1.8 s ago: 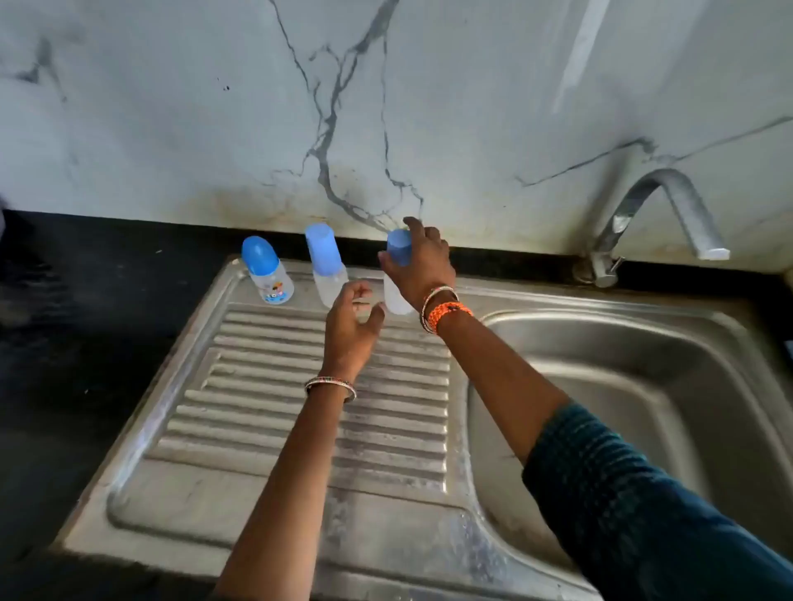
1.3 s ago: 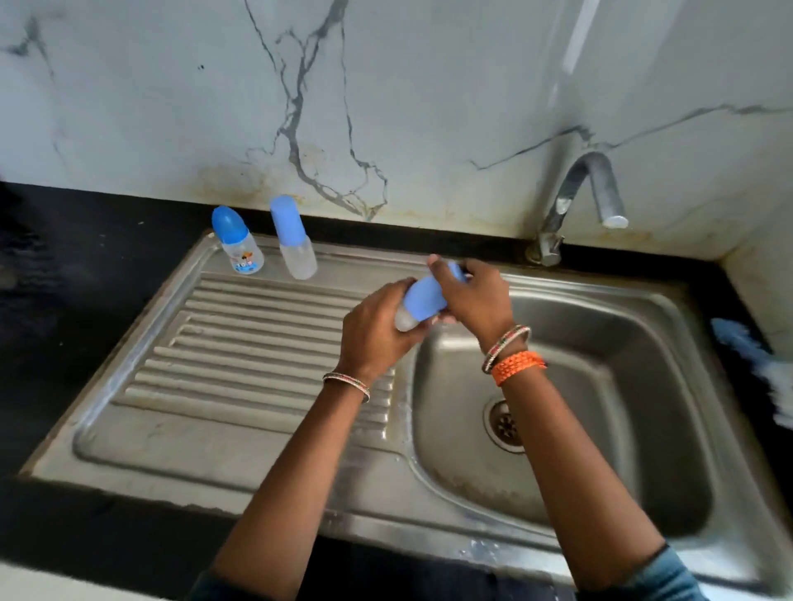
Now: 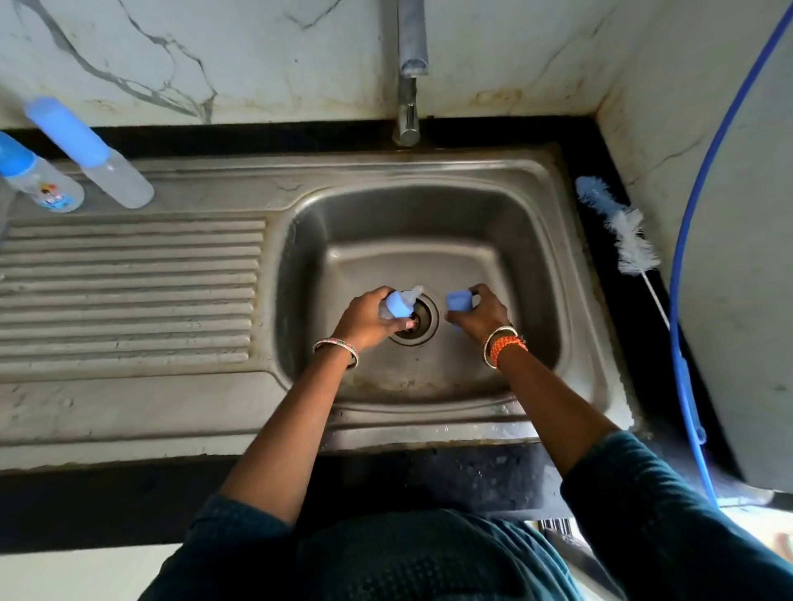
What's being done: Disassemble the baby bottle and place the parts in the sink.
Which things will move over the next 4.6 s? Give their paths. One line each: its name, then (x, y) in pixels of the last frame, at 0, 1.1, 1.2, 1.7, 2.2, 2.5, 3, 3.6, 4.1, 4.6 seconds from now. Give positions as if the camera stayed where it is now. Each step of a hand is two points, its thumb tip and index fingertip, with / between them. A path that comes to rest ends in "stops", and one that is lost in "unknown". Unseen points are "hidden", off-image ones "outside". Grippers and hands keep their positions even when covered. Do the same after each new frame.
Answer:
translucent baby bottle body: (388, 310) (420, 273) (412, 271) (407, 288) (389, 278) (386, 278) (359, 267) (369, 363) stops
blue bottle cover cap: (460, 301) (472, 350) stops
blue screw collar ring: (399, 304) hidden hidden hidden (442, 250) (430, 262) (410, 269) (381, 334) (389, 339) (390, 265)
clear bottle nipple: (414, 294) (474, 237) (471, 235) (479, 225) (458, 239) (453, 246) (429, 268) hidden hidden (396, 271)
left hand: (414, 324)/(398, 304) (439, 304)/(400, 232) (430, 299)/(398, 258) (398, 262)/(430, 285) (360, 268)/(386, 293) (343, 251)/(392, 292) (339, 252)/(361, 286) (324, 293)/(319, 278) (344, 320)/(349, 312) (375, 265)/(374, 257)
right hand: (446, 316)/(464, 297) (432, 220)/(436, 253) (429, 218)/(434, 253) (429, 228)/(438, 253) (415, 229)/(420, 259) (410, 236)/(414, 267) (412, 288)/(409, 270) (362, 355)/(356, 319) (362, 356)/(372, 327) (392, 259)/(373, 241)

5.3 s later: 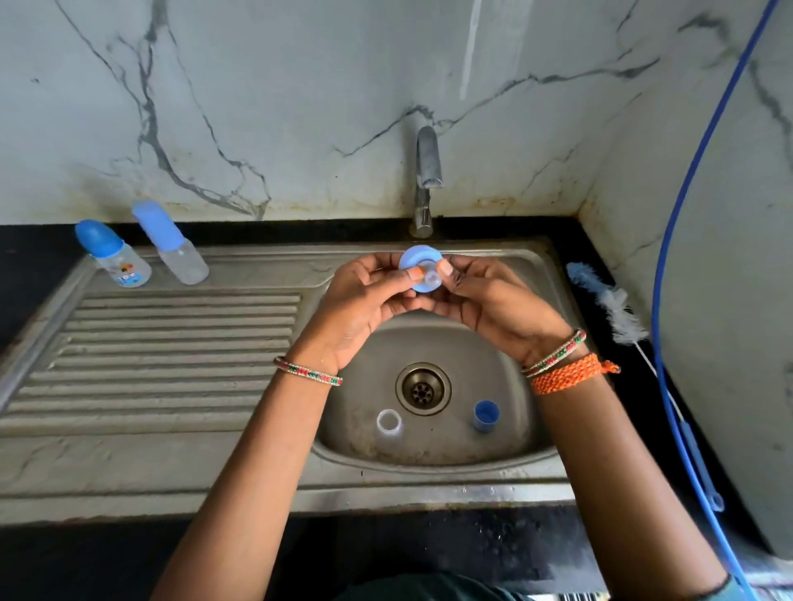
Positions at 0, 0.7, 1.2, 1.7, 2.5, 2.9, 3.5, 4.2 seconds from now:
blue screw collar ring: (421, 268) (422, 279) (415, 293) (423, 300) (426, 308) (421, 316) (418, 348) (406, 332)
clear bottle nipple: (426, 275) (425, 278) (416, 296) (424, 302) (412, 305) (406, 306) (379, 350) (374, 348)
left hand: (417, 271)/(419, 263) (417, 283)/(421, 279) (420, 290)/(417, 288) (414, 311)/(421, 299) (411, 316)/(413, 307) (398, 307)/(408, 308) (371, 357)/(370, 348) (365, 352)/(371, 346)
right hand: (437, 268)/(408, 266) (421, 279)/(417, 278) (420, 297)/(408, 288) (420, 301)/(415, 303) (427, 312)/(428, 295) (422, 318)/(417, 299) (422, 345)/(424, 346) (413, 349)/(404, 344)

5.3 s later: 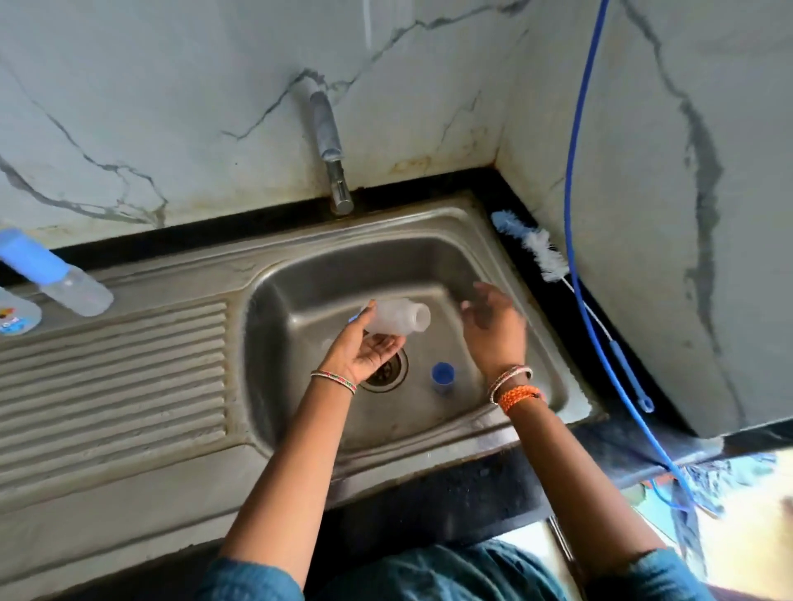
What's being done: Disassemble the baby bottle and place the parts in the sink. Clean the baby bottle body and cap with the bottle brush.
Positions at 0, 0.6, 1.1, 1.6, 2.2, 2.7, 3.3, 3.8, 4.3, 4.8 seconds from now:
translucent baby bottle body: (396, 317) (394, 312) (243, 286) (226, 296) (231, 284) (244, 293) (215, 321) (210, 336) (224, 314) (199, 323)
blue and white bottle brush: (570, 286) (530, 298) (417, 247) (378, 254) (341, 322) (357, 281) (331, 316) (330, 320) (331, 331) (304, 308)
left hand: (378, 303)/(387, 321) (379, 293)/(387, 317) (218, 276)/(253, 283) (195, 284)/(225, 299) (203, 280)/(234, 281) (213, 281)/(237, 292) (184, 310)/(216, 318) (180, 324)/(206, 331) (194, 306)/(218, 310) (171, 322)/(196, 324)
right hand: (465, 306)/(474, 285) (534, 306)/(527, 292) (432, 254)/(419, 248) (403, 259)/(379, 248) (365, 330)/(344, 333) (377, 294)/(364, 294) (387, 298)/(376, 293) (394, 325)/(388, 325) (401, 332)/(395, 350) (401, 300)/(400, 293)

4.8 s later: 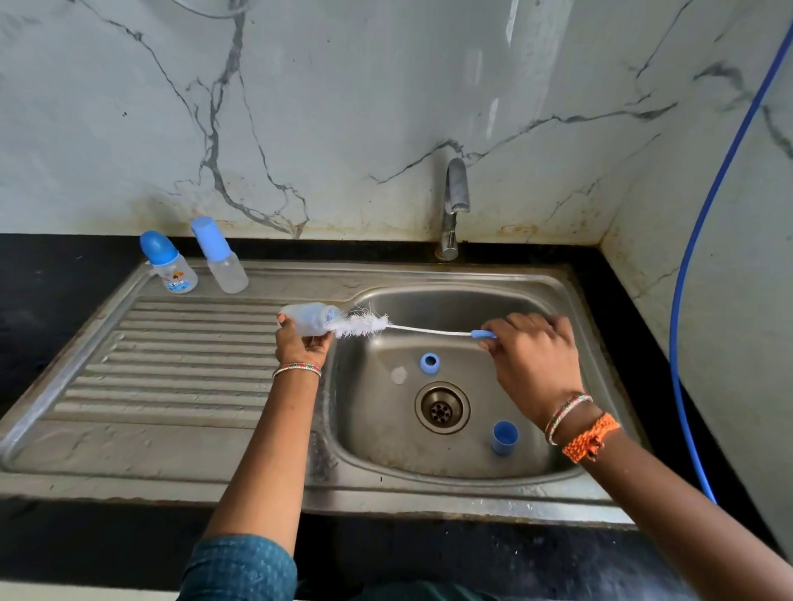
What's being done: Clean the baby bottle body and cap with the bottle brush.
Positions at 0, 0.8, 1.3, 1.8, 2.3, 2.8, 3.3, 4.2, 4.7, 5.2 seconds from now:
translucent baby bottle body: (310, 318) (311, 307) (310, 311) (311, 307) (309, 313) (305, 315) (303, 312) (318, 318) (280, 308) hidden
blue and white bottle brush: (401, 327) (402, 347) (396, 350) (404, 345) (404, 337) (401, 335) (398, 348) (411, 348) (502, 332) (467, 314)
left hand: (291, 312)/(305, 319) (292, 301)/(307, 302) (300, 289)/(317, 298) (299, 288)/(317, 296) (295, 293)/(315, 300) (291, 295)/(311, 302) (292, 292)/(305, 301) (307, 299)/(326, 304) (265, 286)/(282, 293) (389, 397)/(396, 386)
right hand: (492, 342)/(492, 335) (474, 370)/(475, 395) (477, 369)/(479, 396) (470, 357)/(476, 391) (470, 347)/(477, 380) (482, 346)/(487, 377) (466, 369)/(474, 373) (499, 380)/(497, 394) (589, 396)/(594, 406) (525, 356)/(516, 375)

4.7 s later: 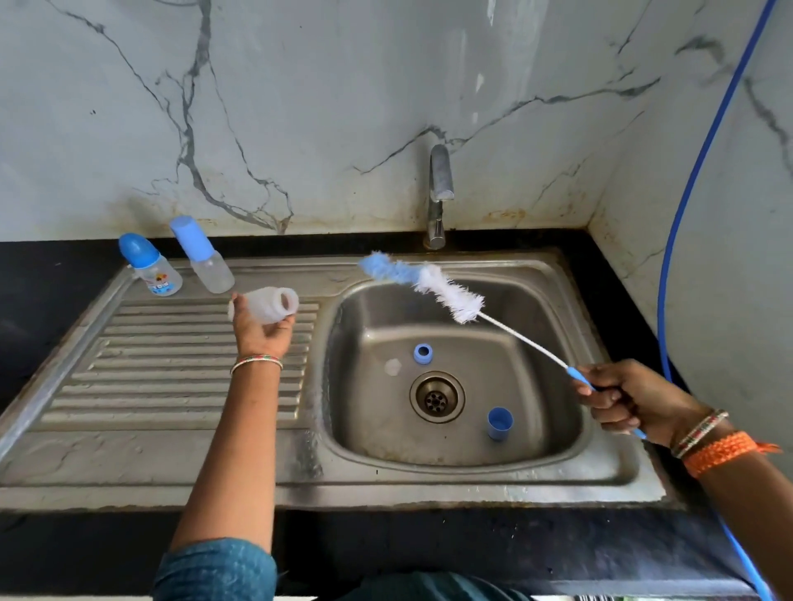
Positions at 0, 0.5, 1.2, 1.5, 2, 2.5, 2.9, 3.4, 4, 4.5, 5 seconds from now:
translucent baby bottle body: (266, 306) hidden hidden hidden (376, 411) stops
blue screw collar ring: (423, 354) (423, 354) (423, 354) (423, 344) (415, 325) (377, 296) (346, 298) (347, 308) (337, 291) (323, 282) (330, 284)
blue and white bottle brush: (491, 320) (455, 303) (449, 302) (459, 305) (467, 287) (469, 321) (477, 323) (457, 317) (425, 348) (422, 332) (420, 344)
left hand: (249, 285)/(267, 291) (382, 390)/(389, 378) (417, 392)/(414, 377) (424, 368)/(428, 344) (420, 326)/(418, 329) (370, 290)/(381, 292) (334, 287)/(352, 295) (338, 293)/(352, 310) (333, 289)/(338, 289) (320, 285)/(314, 281) (319, 282)/(331, 283)
right hand: (579, 379)/(584, 389) (515, 342)/(506, 362) (506, 330)/(501, 350) (516, 327)/(515, 332) (518, 315)/(519, 321) (544, 354)/(541, 345) (562, 356)/(557, 342) (554, 343)/(542, 326) (509, 378)/(505, 400) (494, 347)/(504, 377) (496, 364)/(497, 388)

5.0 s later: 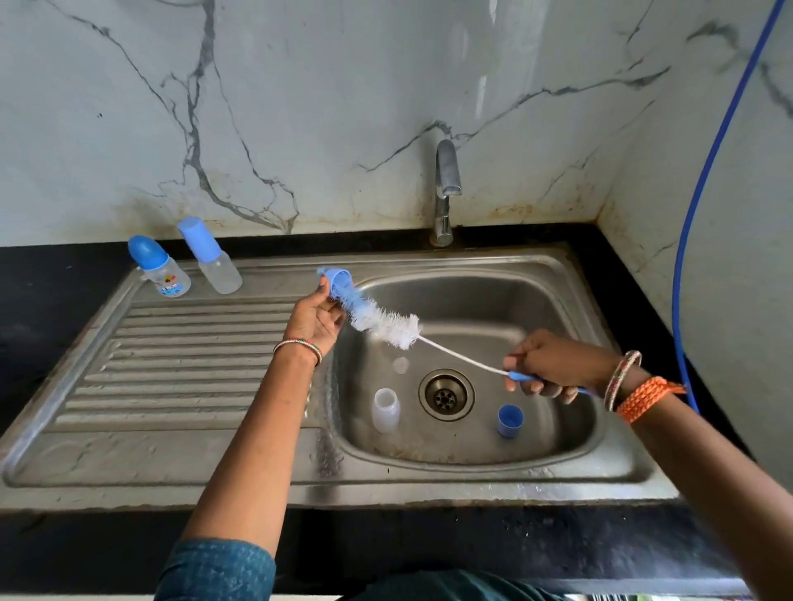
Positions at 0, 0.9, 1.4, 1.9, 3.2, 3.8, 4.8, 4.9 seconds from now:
blue screw collar ring: (338, 283) (336, 285) (336, 289) (327, 295) (331, 283) (318, 284) (307, 292) (307, 294)
blue and white bottle brush: (430, 342) (434, 311) (436, 299) (420, 303) (421, 300) (424, 306) (444, 327) (449, 323)
left hand: (327, 280)/(339, 282) (329, 278)/(340, 284) (333, 283)/(339, 290) (323, 279)/(337, 285) (323, 266)/(338, 275) (307, 268)/(327, 275) (296, 277)/(313, 284) (296, 278)/(314, 287)
right hand: (507, 361)/(509, 385) (523, 324)/(521, 326) (540, 310)/(526, 301) (507, 311)/(495, 308) (512, 321)/(507, 312) (518, 336)/(512, 327) (524, 341)/(518, 364) (529, 342)/(523, 363)

